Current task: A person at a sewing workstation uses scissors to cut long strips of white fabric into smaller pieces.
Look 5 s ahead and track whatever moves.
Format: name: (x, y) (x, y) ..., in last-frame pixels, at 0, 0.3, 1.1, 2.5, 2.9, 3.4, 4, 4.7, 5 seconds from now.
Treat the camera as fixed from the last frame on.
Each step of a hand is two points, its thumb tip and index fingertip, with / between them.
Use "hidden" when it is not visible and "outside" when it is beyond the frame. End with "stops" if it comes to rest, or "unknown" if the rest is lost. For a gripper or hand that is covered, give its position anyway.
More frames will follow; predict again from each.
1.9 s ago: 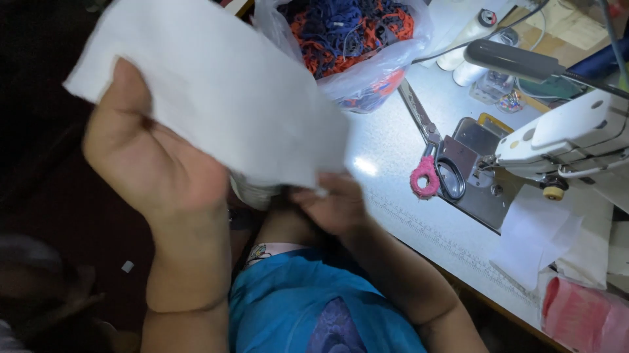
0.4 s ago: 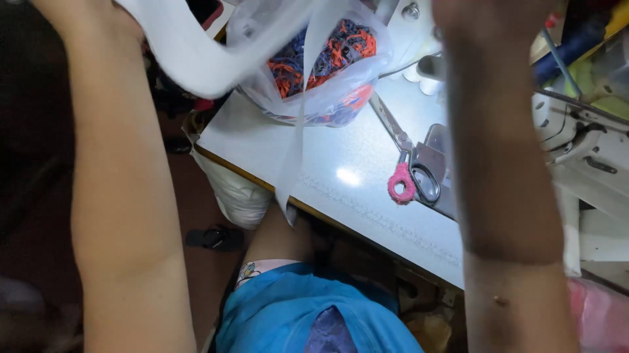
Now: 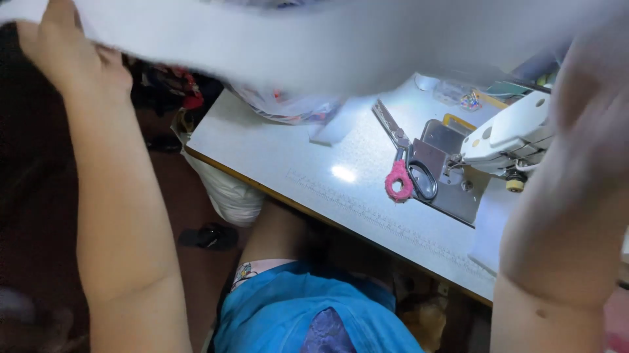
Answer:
long folded white fabric: (314, 49) (283, 171) (302, 182) (300, 172) (300, 172) (297, 170) stops
scissors with pink-wrapped handle: (401, 143) (401, 143) (401, 143) (401, 143) (399, 138) (410, 118) stops
narrow white fabric strip: (339, 120) (351, 154) (351, 154) (351, 154) (351, 154) (351, 154) (364, 132) stops
right hand: (594, 31)/(573, 27) (443, 248)/(444, 235) (456, 249)/(463, 230) (397, 182)/(389, 178) (399, 177)/(396, 155) (359, 165)/(370, 137) (386, 122)/(397, 96) (407, 228)/(408, 218) (406, 230)/(409, 217)

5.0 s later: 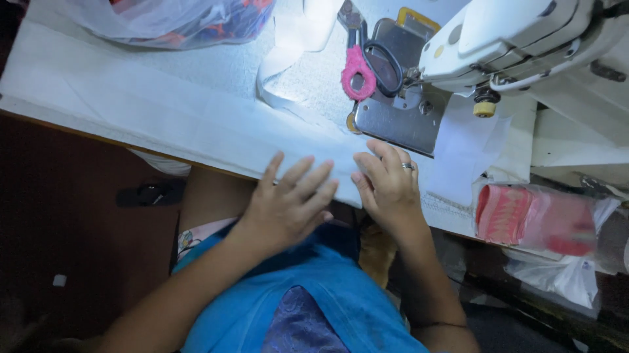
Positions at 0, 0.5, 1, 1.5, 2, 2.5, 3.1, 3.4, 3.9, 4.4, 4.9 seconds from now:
long folded white fabric: (192, 118) (187, 122) (191, 128) (194, 124) (210, 137) (221, 141) (223, 142) (224, 142) (221, 143) stops
scissors with pink-wrapped handle: (354, 22) (349, 20) (352, 59) (392, 117) (438, 197) (438, 206) (425, 204) stops
narrow white fabric strip: (285, 49) (285, 49) (285, 49) (305, 78) (308, 89) stops
left hand: (332, 213)/(338, 182) (327, 201)/(333, 193) (334, 195)/(348, 186) (348, 207)/(354, 185) (333, 199)/(355, 188) (336, 195)/(357, 182) (346, 196)/(356, 181) (338, 195)/(356, 181) (337, 195)/(357, 183) stops
right hand: (355, 173)/(358, 156) (360, 79)/(372, 75) (371, 105)/(380, 97) (391, 166)/(414, 161) (471, 252)/(464, 236) (481, 261)/(492, 248) (474, 259)/(485, 243) (470, 255)/(486, 240) (470, 252)/(487, 236) (468, 258)/(482, 237) (461, 256)/(487, 235)

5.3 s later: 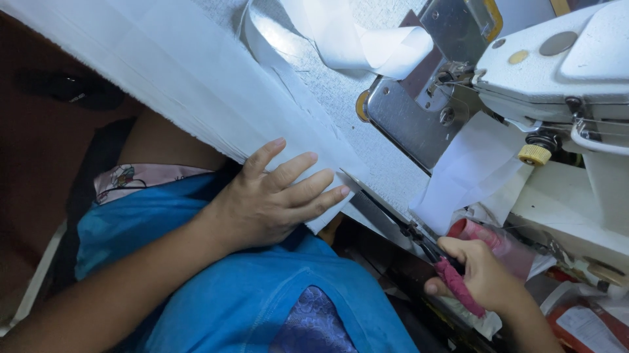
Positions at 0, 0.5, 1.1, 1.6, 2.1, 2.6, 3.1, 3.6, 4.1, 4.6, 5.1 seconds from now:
long folded white fabric: (172, 69) (175, 67) (172, 65) (171, 59) (169, 57) (170, 57) (169, 55) (167, 53) (161, 45) (157, 44) (155, 43)
scissors with pink-wrapped handle: (412, 231) (411, 229) (400, 220) (392, 222) (390, 222) (380, 214) (378, 212) (380, 212) (379, 210) (370, 195) (370, 193)
left hand: (312, 199)/(345, 188) (310, 199)/(342, 187) (301, 203)/(340, 194) (301, 204)/(339, 195) (304, 205)/(340, 193) (306, 211)/(341, 199) (304, 211)/(340, 199) (303, 213)/(341, 199) (307, 218)/(342, 204) (315, 223)/(344, 209) (311, 225)/(343, 209)
right hand: (418, 281)/(458, 273) (420, 276)/(460, 271) (421, 273)/(416, 230) (408, 281)/(433, 267) (402, 273)/(432, 269) (399, 276)/(398, 261) (394, 274)/(393, 259) (391, 269)/(414, 262) (396, 269)/(417, 256) (384, 259)/(402, 244) (378, 255)/(398, 247)

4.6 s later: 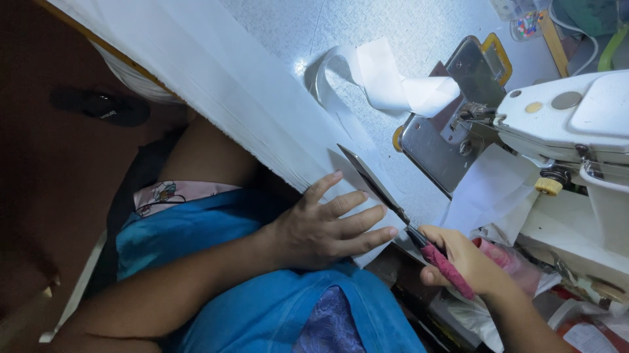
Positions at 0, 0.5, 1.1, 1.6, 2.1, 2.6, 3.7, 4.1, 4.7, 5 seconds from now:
long folded white fabric: (246, 88) (243, 87) (238, 83) (239, 83) (240, 85) (238, 87) (239, 93) (237, 97) (231, 97) (227, 95)
scissors with pink-wrapped handle: (401, 215) (400, 213) (399, 213) (388, 203) (388, 203) (389, 201) (371, 188) stops
left hand: (368, 239)/(393, 228) (365, 241)/(392, 228) (366, 246)/(392, 234) (369, 254)/(395, 245) (370, 255)/(395, 246) (368, 257)/(396, 247) (365, 272)/(392, 269) (373, 284)/(391, 281) (362, 278)/(385, 283) (355, 272)/(382, 281)
right hand: (418, 272)/(429, 260) (411, 269)/(425, 262) (415, 269)/(431, 257) (405, 261)/(422, 248) (398, 258)/(420, 248) (395, 250)/(428, 247) (396, 249)/(402, 233) (394, 253)/(396, 237) (384, 243)/(402, 238) (385, 240)/(402, 238)

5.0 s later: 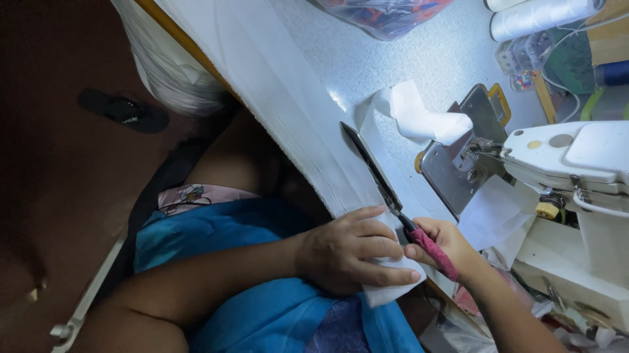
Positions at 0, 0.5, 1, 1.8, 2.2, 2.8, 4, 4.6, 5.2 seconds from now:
long folded white fabric: (293, 110) (292, 109) (291, 107) (276, 91) (242, 56) (249, 88) stops
scissors with pink-wrapped handle: (392, 202) (384, 192) (382, 189) (377, 185) (376, 185) (378, 227) (365, 230) (360, 226) (360, 225)
left hand: (389, 268)/(414, 276) (392, 282)/(413, 289) (391, 280)/(413, 288) (364, 259)/(388, 256) (273, 143)/(244, 111) (312, 173)/(301, 145) (322, 176)/(296, 146) stops
right hand: (404, 251)/(417, 251) (405, 247)/(413, 236) (396, 242)/(414, 237) (395, 238)/(402, 233) (389, 231)/(406, 236) (402, 280)/(401, 273) (379, 283)/(377, 272) (373, 278)/(376, 268) (367, 275)/(378, 270)

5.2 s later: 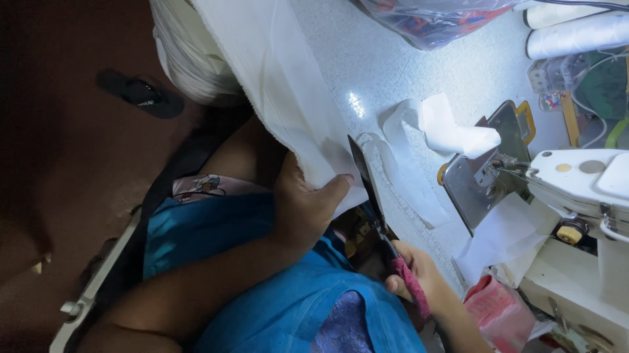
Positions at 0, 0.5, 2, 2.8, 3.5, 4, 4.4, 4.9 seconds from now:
long folded white fabric: (290, 88) (288, 89) (283, 76) (279, 73) (279, 71) (280, 64) (278, 62) (277, 60)
scissors with pink-wrapped handle: (380, 229) (381, 230) (372, 210) (368, 195) (363, 186) (364, 185) (365, 178) (368, 176)
left hand: (351, 177)/(328, 143) (351, 177)/(329, 137) (347, 178)/(329, 147) (347, 179)/(330, 146) (344, 177)/(326, 139) (344, 179)/(324, 139) (340, 176)/(324, 137) (335, 173)/(324, 151)
right hand: (386, 280)/(393, 275) (380, 277)/(399, 276) (371, 265)/(391, 263) (370, 254)/(378, 251) (364, 245)/(383, 245) (361, 239)/(382, 246) (372, 238)/(370, 234) (369, 226)/(374, 235)

